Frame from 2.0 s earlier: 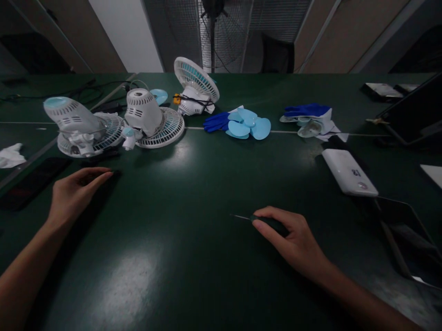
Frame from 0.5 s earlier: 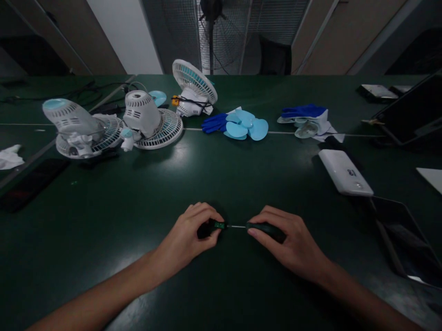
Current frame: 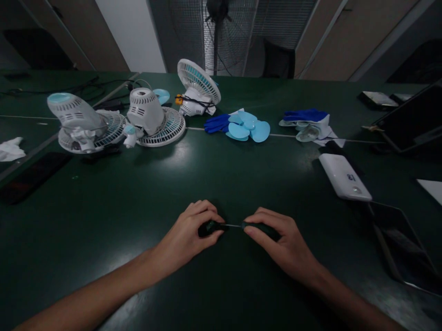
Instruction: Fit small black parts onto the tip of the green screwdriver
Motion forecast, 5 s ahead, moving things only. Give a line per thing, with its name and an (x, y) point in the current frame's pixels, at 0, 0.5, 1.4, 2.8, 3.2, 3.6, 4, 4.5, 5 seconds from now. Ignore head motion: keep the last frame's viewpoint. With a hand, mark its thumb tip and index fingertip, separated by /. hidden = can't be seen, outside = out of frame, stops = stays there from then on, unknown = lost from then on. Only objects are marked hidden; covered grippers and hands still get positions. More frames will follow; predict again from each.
small black and green part: (213, 227) (196, 224) (119, 177) stops
left hand: (219, 232)/(224, 227) (189, 226)/(199, 219) (134, 217)/(141, 201) (118, 197)/(117, 191) unknown

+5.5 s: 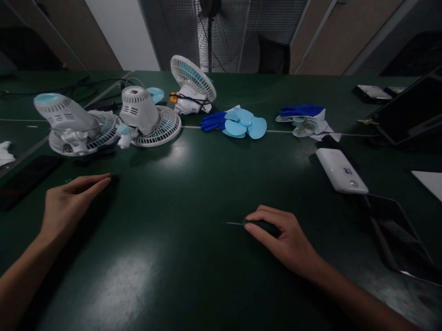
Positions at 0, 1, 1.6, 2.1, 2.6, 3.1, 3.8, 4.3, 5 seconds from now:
small black and green part: (113, 178) (113, 178) (113, 178) (114, 178) (208, 222) (214, 226) (212, 226) (184, 201) (107, 172)
left hand: (110, 183)/(107, 176) (110, 186)/(111, 179) (111, 183)/(109, 178) (119, 182)/(114, 177) (210, 226)/(216, 219) (208, 232)/(220, 216) (209, 233)/(221, 216) (173, 205)/(183, 198) (104, 180)/(98, 173)

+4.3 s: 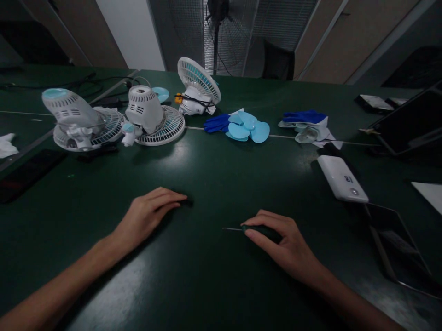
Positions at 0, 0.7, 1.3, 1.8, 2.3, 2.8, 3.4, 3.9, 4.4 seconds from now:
small black and green part: (186, 201) (110, 170) (100, 173) stops
left hand: (175, 206)/(185, 199) (106, 177)/(101, 170) (92, 182)/(84, 175) unknown

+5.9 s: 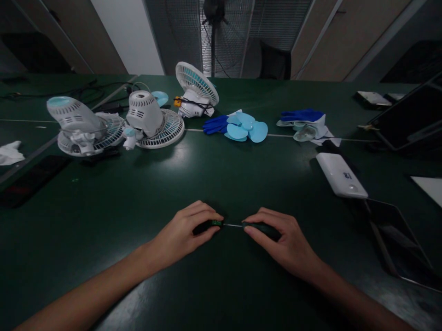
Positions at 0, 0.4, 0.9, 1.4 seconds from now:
small black and green part: (214, 223) (215, 224) (213, 227) (219, 257)
left hand: (215, 231)/(225, 221) (215, 231)/(226, 218) (215, 234)/(227, 214) (213, 263)/(230, 244)

